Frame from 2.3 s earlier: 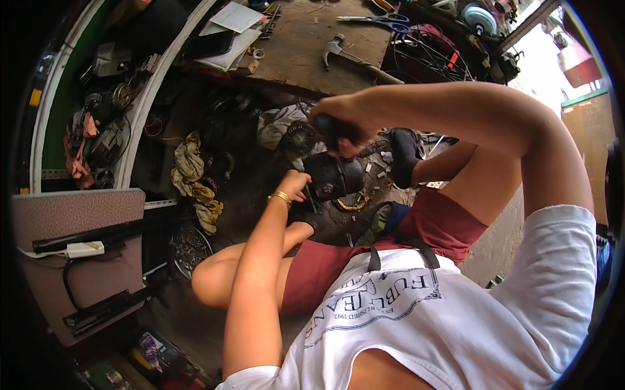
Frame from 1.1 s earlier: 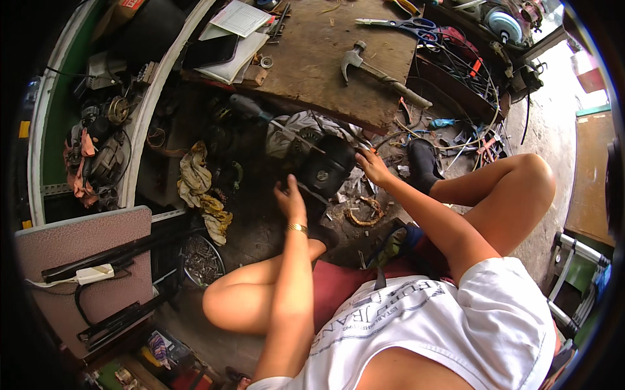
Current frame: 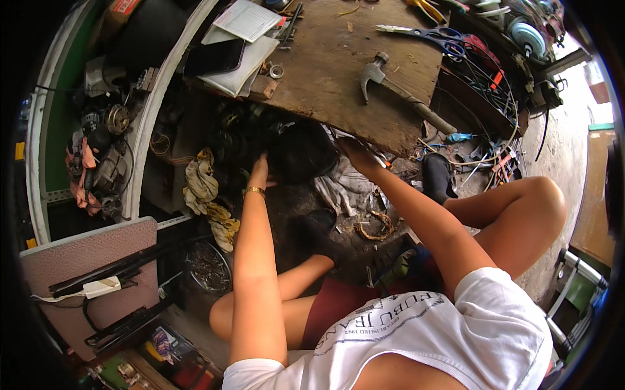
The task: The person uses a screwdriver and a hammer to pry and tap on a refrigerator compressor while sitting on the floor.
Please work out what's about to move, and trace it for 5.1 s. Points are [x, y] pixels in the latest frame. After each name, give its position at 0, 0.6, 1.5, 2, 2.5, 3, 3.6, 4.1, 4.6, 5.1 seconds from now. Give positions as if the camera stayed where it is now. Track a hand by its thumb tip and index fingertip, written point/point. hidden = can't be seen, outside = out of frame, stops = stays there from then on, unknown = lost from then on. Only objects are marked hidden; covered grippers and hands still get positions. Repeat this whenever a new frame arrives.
black refrigerator compressor: [301, 153] [305, 155] [318, 177] [341, 172] [321, 178] [323, 173] [319, 171] [323, 175] [321, 178] [335, 160]
left hand: [266, 150]/[268, 158] [262, 153]/[281, 150] [287, 183]/[280, 176] [317, 177]/[301, 175] [285, 180]/[280, 179] [287, 179]/[278, 178] [313, 203]/[330, 201] [306, 200]/[313, 195] [298, 189]/[301, 194] [304, 176]/[307, 171]
right hand: [339, 141]/[338, 138] [335, 157]/[336, 155] [352, 174]/[353, 171] [371, 164]/[370, 167] [343, 179]/[349, 175] [400, 119]/[391, 104] [394, 200]/[391, 189] [349, 217]/[352, 208] [329, 224]/[333, 209] [345, 192]/[345, 194]

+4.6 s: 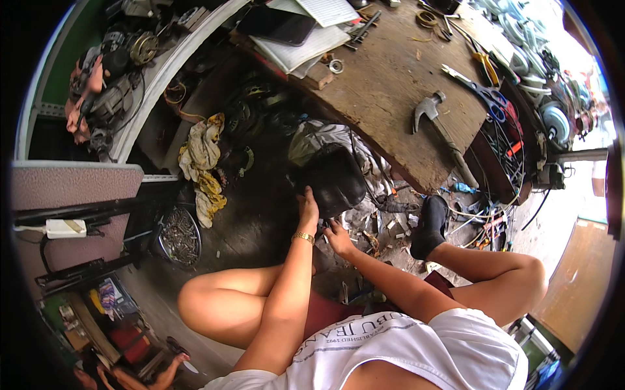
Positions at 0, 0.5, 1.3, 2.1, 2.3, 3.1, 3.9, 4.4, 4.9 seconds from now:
black refrigerator compressor: [330, 182] [353, 171] [360, 169] [338, 187] [339, 189] [338, 185] [338, 194] [338, 181] [339, 180]
black hacksaw: [366, 177] [366, 177] [366, 177] [366, 177] [366, 177] [380, 193] [376, 237] [369, 228] [361, 206]
left hand: [306, 186]/[304, 191] [317, 175]/[320, 171] [347, 212]/[343, 201] [303, 180]/[307, 177] [303, 182]/[306, 179] [308, 187]/[303, 173] [319, 172]/[312, 154] [313, 152]/[300, 144] [310, 155]/[307, 154]
right hand: [322, 230]/[329, 216] [352, 204]/[350, 207] [376, 197]/[374, 197] [333, 231]/[336, 232] [333, 241]/[339, 232] [406, 216]/[411, 204] [379, 243]/[384, 225] [374, 240]/[379, 218] [372, 239]/[370, 217]

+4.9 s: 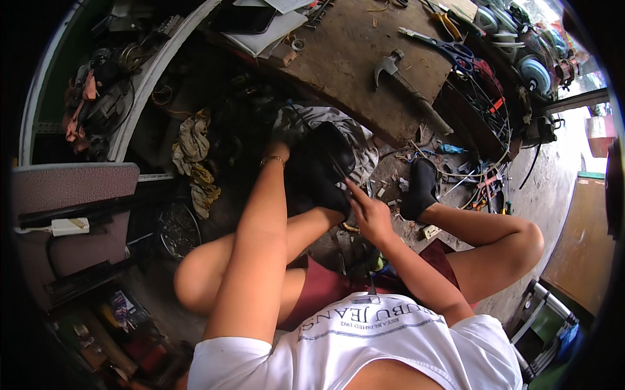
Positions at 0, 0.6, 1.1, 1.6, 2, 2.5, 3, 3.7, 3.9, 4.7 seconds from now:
black hacksaw: [329, 161] [331, 144] [343, 159] [329, 143] [334, 142] [345, 143] [350, 152] [309, 128] [329, 156] [333, 154]
left hand: [290, 135]/[287, 136] [278, 145]/[274, 151] [275, 150]/[271, 153] [276, 148]/[272, 150] [275, 146]/[272, 150] [271, 149]/[269, 152] [272, 147]/[269, 148] [285, 124]/[283, 128] [285, 127]/[282, 129] [286, 118]/[279, 124]
right hand: [356, 203]/[350, 181] [346, 189]/[347, 167] [352, 204]/[348, 183] [339, 185]/[332, 166] [340, 183]/[333, 163] [344, 184]/[342, 162] [357, 193]/[353, 172] [341, 152]/[333, 134] [374, 192]/[365, 171] [374, 187]/[366, 167]

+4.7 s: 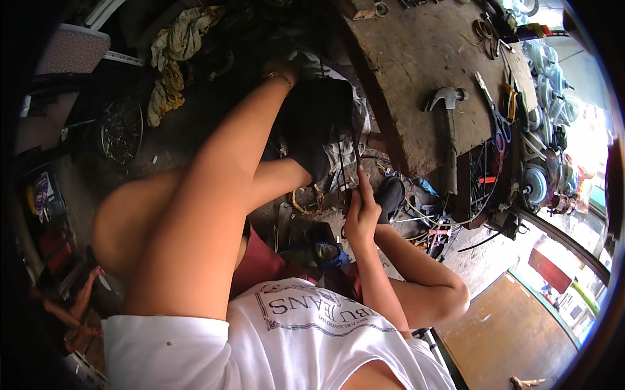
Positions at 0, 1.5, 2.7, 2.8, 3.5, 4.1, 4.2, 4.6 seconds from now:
black refrigerator compressor: [318, 110] [321, 108] [296, 144] [295, 146] [312, 146] [311, 144] [311, 144] [303, 138]
black hacksaw: [350, 146] [346, 86] [326, 123] [325, 121] [339, 119] [333, 113] [338, 120] [323, 120]
left hand: [302, 63]/[290, 64] [307, 98]/[292, 92] [287, 159]/[283, 164] [288, 160]/[284, 166] [297, 129]/[288, 109] [272, 90]/[268, 75] [278, 58]/[281, 40] [291, 90]/[281, 82]
right hand: [356, 192]/[360, 169] [349, 109]/[354, 92] [326, 155]/[334, 133] [327, 154]/[334, 132] [341, 149]/[344, 130] [346, 151]/[347, 132] [345, 154]/[347, 134] [328, 153]/[336, 133]

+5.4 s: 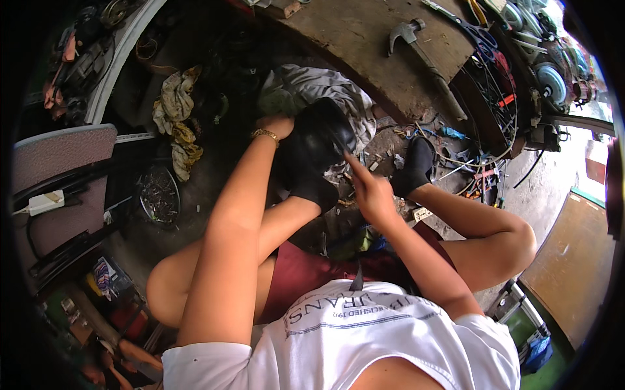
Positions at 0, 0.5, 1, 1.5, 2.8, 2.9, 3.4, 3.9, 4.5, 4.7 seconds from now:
black hacksaw: [337, 144] [325, 107] [327, 118] [342, 148] [345, 151] [325, 116] [313, 109] [333, 132] [343, 140] [330, 122]
right hand: [354, 169]/[348, 148] [347, 147]/[342, 127] [348, 152]/[344, 131] [359, 174]/[355, 151] [366, 181]/[358, 158] [351, 154]/[345, 131] [339, 141]/[334, 119] [358, 167]/[351, 143] [360, 169]/[353, 147] [354, 160]/[347, 139]

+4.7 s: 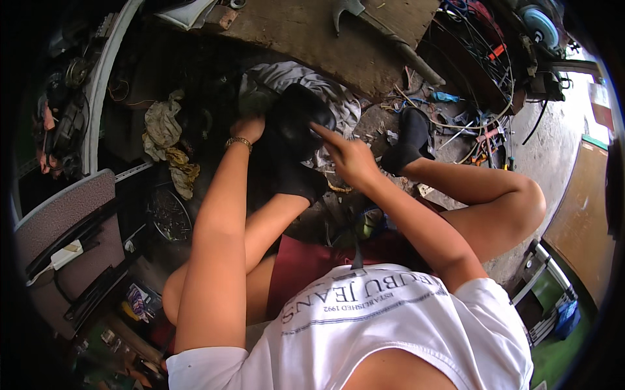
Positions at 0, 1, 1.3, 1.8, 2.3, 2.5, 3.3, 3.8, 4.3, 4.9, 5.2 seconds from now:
black refrigerator compressor: [298, 120] [299, 118] [297, 118] [300, 117] [300, 114] [301, 115] [296, 112] [300, 106] stops
black hacksaw: [301, 119] [310, 129] [323, 142] [325, 134] [290, 107] [313, 129] [278, 117] [291, 106] [296, 96] [322, 126] [312, 115]
left hand: [263, 112]/[257, 116] [266, 110]/[260, 114] [263, 107]/[255, 109] [265, 108]/[259, 106] [267, 103]/[262, 103] [266, 104]/[260, 104] [262, 110]/[258, 112] [293, 129]/[278, 101] [295, 117]/[279, 101] [300, 125]/[282, 102] [294, 124]/[276, 101]
right hand: [335, 152]/[322, 132] [334, 157]/[321, 137] [344, 166]/[332, 145] [341, 153]/[327, 132] [330, 140]/[317, 121] [344, 153]/[330, 134] [309, 147]/[296, 125] [319, 135]/[310, 116] [332, 115]/[324, 100] [342, 140]/[330, 122] [345, 136]/[331, 119]

